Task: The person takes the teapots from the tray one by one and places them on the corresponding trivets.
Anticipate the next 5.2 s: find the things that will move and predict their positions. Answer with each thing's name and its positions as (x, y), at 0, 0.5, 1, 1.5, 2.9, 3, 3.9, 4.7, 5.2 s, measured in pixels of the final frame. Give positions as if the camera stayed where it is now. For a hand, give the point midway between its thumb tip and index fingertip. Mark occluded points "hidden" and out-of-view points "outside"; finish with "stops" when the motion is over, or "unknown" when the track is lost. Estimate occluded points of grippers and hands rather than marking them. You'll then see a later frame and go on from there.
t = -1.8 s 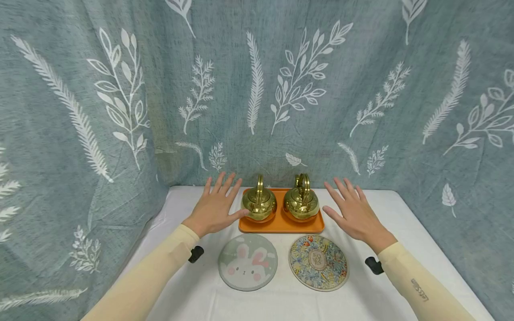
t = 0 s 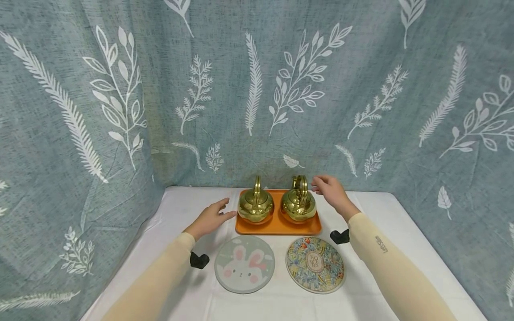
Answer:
gold metal teapot: (298, 205) (298, 205) (298, 205) (298, 204) (310, 212) (311, 213) (315, 237) (317, 249) (317, 252)
left hand: (224, 203) (225, 212) (228, 215) stops
right hand: (301, 177) (298, 177) (295, 178) (292, 179) (305, 183) (306, 184) (311, 205) (312, 218) (311, 222)

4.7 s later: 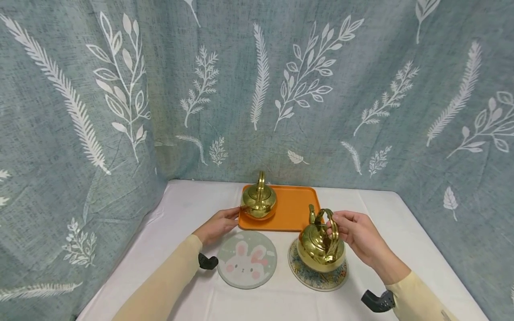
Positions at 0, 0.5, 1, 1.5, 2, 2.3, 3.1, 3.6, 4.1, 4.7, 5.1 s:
gold metal teapot: (321, 246) (322, 249) (322, 251) (323, 251) (320, 258) stops
right hand: (317, 216) (316, 220) (316, 221) (318, 221) (325, 217) (326, 213) (309, 168) (278, 157) (261, 167) (257, 171) (253, 176)

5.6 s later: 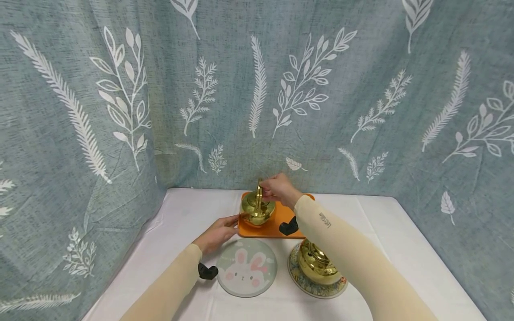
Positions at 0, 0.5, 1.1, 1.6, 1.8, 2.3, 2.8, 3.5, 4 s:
gold metal teapot: (258, 208) (258, 208) (257, 212) (256, 213) (257, 212) (256, 216) (251, 223) (251, 234) (249, 242)
right hand: (249, 185) (250, 185) (246, 185) (246, 184) (247, 183) (246, 187) (241, 194) (240, 205) (239, 213)

